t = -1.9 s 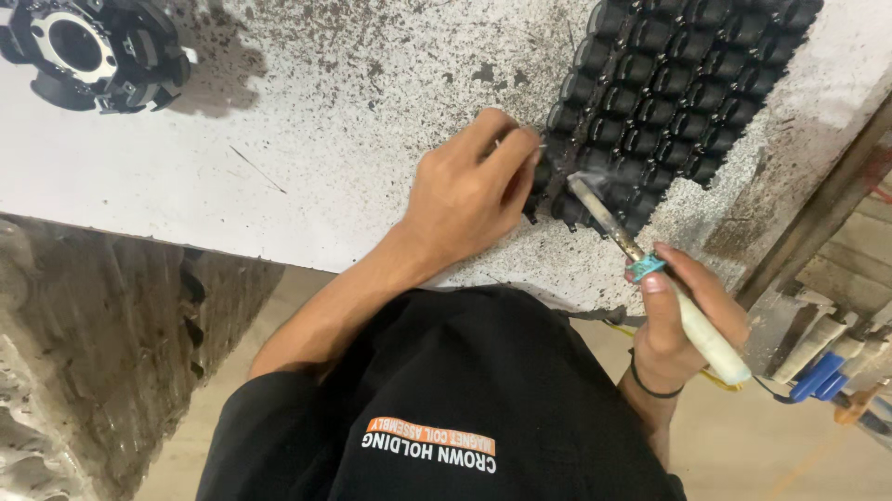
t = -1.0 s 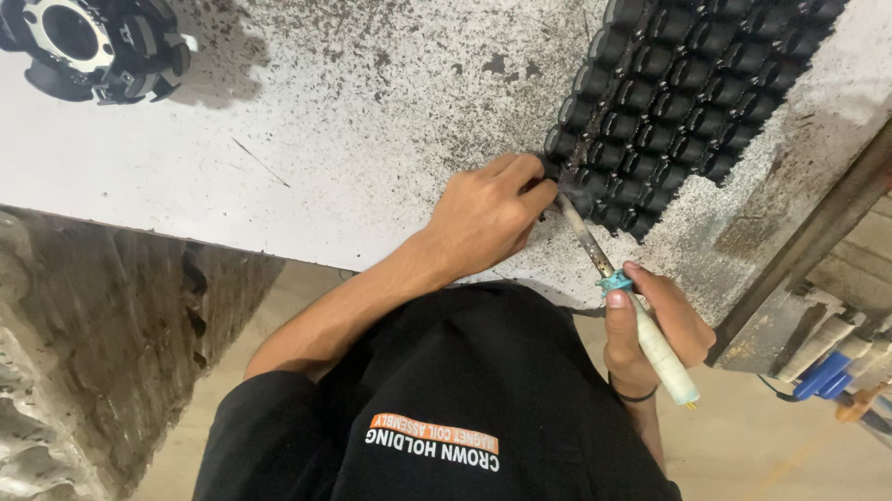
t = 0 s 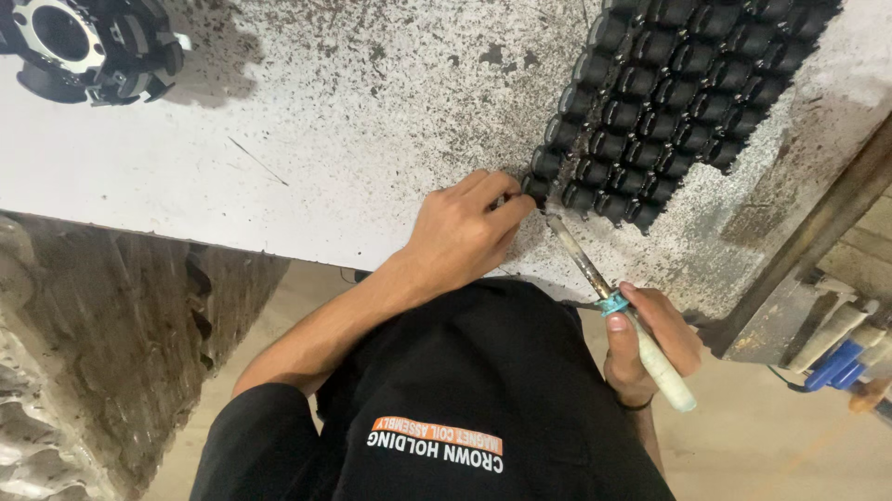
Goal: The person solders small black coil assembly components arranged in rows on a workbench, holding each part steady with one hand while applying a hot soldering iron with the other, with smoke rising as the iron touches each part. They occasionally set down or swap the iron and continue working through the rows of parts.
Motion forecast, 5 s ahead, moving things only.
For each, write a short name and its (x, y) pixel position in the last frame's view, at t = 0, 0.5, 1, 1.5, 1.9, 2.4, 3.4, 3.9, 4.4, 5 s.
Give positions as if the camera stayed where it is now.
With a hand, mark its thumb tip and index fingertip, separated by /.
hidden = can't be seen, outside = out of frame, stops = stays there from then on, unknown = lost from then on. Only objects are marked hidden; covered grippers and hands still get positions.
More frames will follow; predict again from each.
soldering iron with teal collar: (619, 309) (614, 307) (627, 306) (624, 293) (599, 293) (596, 294) (720, 332) (743, 370) (720, 335) (642, 308)
short piece of solder wire: hidden hidden hidden (551, 180) hidden hidden (558, 168) (710, 174) (626, 180) (565, 184)
left hand: (510, 222)/(527, 208) (516, 221)/(530, 210) (524, 225)/(545, 201) (514, 195)/(545, 170) (520, 196)/(538, 180) (528, 189)/(538, 174) (521, 185)/(541, 167) (647, 175)/(694, 172) unknown
right hand: (617, 313)/(630, 284) (611, 308)/(625, 282) (631, 309)/(641, 283) (609, 298)/(636, 277) (596, 299)/(593, 284) (601, 305)/(581, 283) (698, 335)/(730, 309) (753, 390)/(755, 358) (704, 343)/(727, 318) (627, 306)/(646, 286)

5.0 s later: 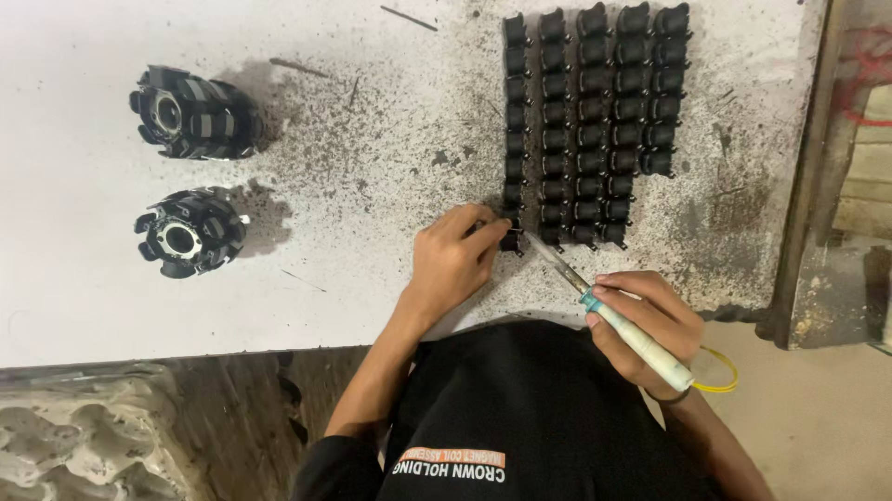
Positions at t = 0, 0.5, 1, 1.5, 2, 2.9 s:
soldering iron with teal collar: (604, 309) (577, 307) (556, 310) (750, 336) outside outside
left hand: (492, 234)/(503, 227) (487, 243)/(504, 225) (496, 239)/(505, 224) (519, 240)/(529, 231) (548, 272)/(552, 263) (587, 294)/(591, 292)
right hand: (591, 310)/(599, 290) (570, 305)/(568, 285) (553, 318)/(542, 289) (739, 336)/(756, 317) outside/(875, 322) (883, 319)/outside

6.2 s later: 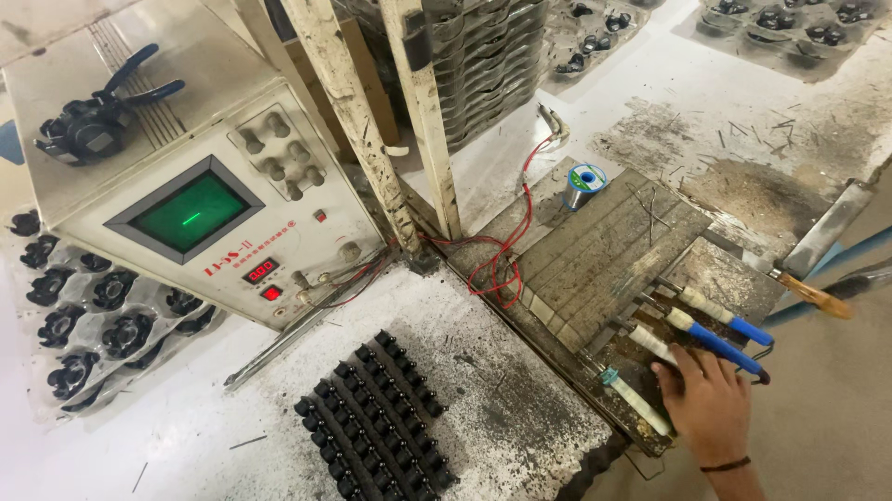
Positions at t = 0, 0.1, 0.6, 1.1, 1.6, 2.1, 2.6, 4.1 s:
soldering iron with white handle: (655, 345) (655, 349) (602, 463) (479, 472) outside outside stops
left hand: outside outside outside outside/(507, 498) outside outside outside outside
right hand: (661, 370)/(676, 352) (664, 371)/(679, 358) (623, 491)/(639, 474) outside/(510, 478) outside outside outside outside

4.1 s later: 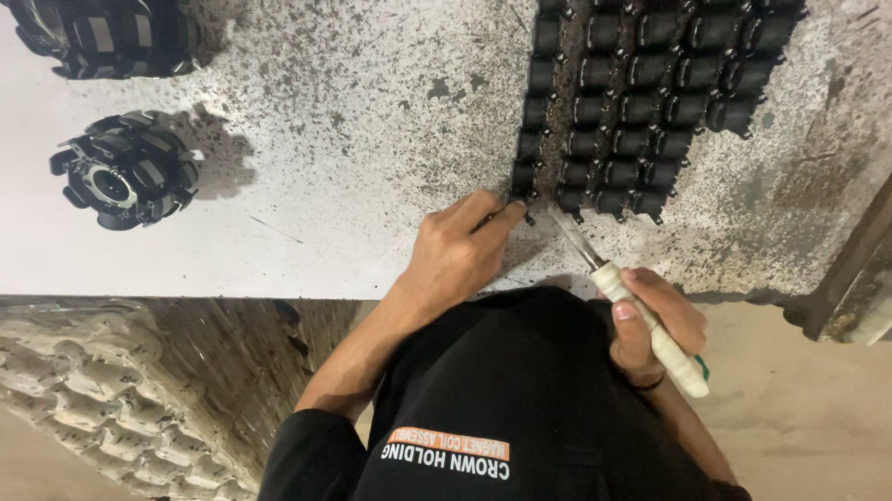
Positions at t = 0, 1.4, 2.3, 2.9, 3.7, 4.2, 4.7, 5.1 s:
soldering iron with white handle: (624, 298) (630, 266) (630, 268) (642, 268) (634, 242) (643, 237) stops
left hand: (495, 223)/(515, 205) (514, 202)/(529, 169) (509, 191)/(525, 174) (512, 192)/(523, 177) (509, 164)/(527, 145) (515, 164)/(530, 140) (521, 168)/(530, 145) (510, 163)/(529, 143)
right hand: (619, 305)/(624, 280) (639, 276)/(640, 247) (637, 281)/(640, 252) (651, 277)/(651, 247) (641, 255)/(645, 222) (655, 241)/(648, 210) (651, 247)/(648, 219) (650, 251)/(649, 219)

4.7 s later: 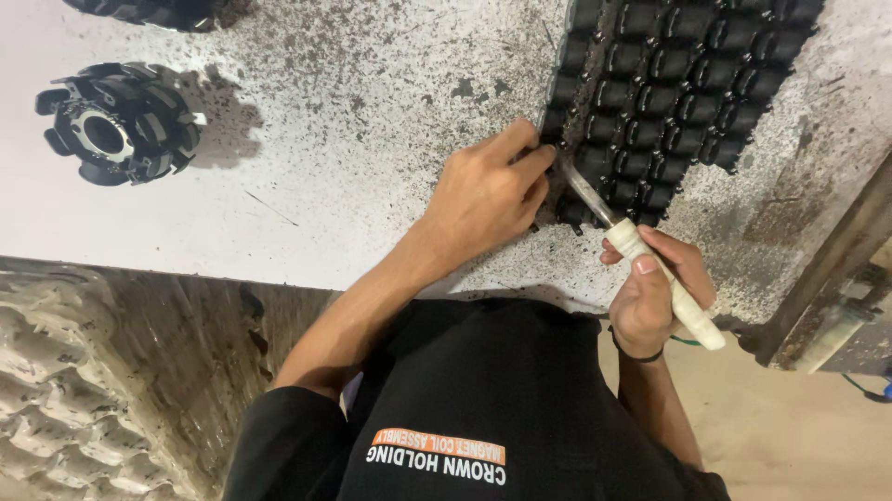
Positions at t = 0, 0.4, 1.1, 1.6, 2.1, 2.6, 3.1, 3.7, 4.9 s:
soldering iron with white handle: (638, 253) (638, 255) (655, 261) (646, 233) (648, 227) (649, 225) (654, 228) (710, 215) (672, 227)
left hand: (537, 174)/(548, 152) (526, 168)/(547, 151) (533, 169)/(544, 156) (526, 134)/(560, 103) (535, 147)/(549, 132) (542, 143)/(553, 127) (535, 133)/(554, 122) (537, 149)/(561, 124) (543, 131)/(548, 110)
right hand: (648, 261)/(645, 236) (646, 264)/(646, 236) (666, 266)/(668, 238) (652, 243)/(659, 215) (650, 236)/(656, 208) (661, 229)/(657, 204) (655, 239)/(664, 211) (708, 229)/(712, 199) (682, 238)/(688, 208)

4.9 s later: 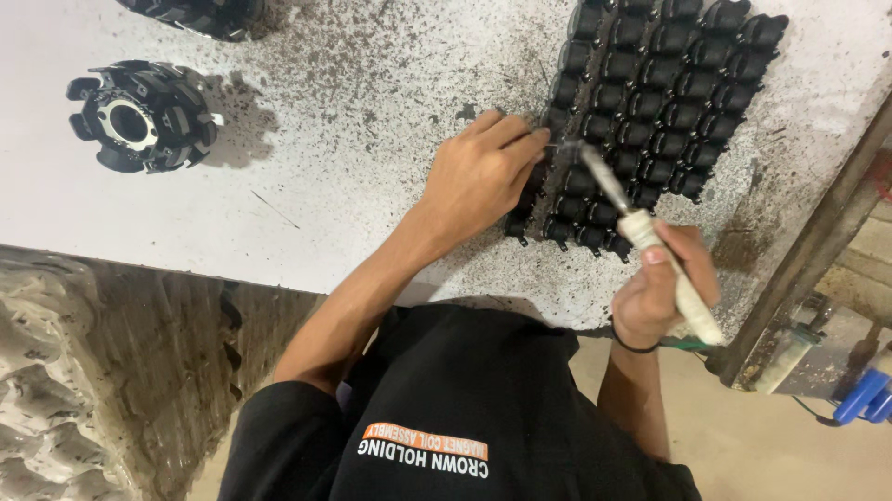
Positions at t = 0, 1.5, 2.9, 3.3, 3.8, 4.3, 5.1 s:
soldering iron with white handle: (648, 242) (633, 215) (652, 189) (649, 187) (652, 186) (656, 182) (650, 186)
short piece of solder wire: (553, 145) hidden (573, 90) hidden hidden hidden hidden
left hand: (539, 151)/(544, 133) (543, 130)/(560, 120) (537, 104)/(566, 77) (549, 101)/(565, 89) stops
right hand: (657, 252)/(662, 227) (647, 221)/(650, 197) (661, 193)/(667, 173) (657, 194)/(663, 172) (661, 190)/(668, 170) (669, 182)/(670, 163) (666, 189)/(669, 168)

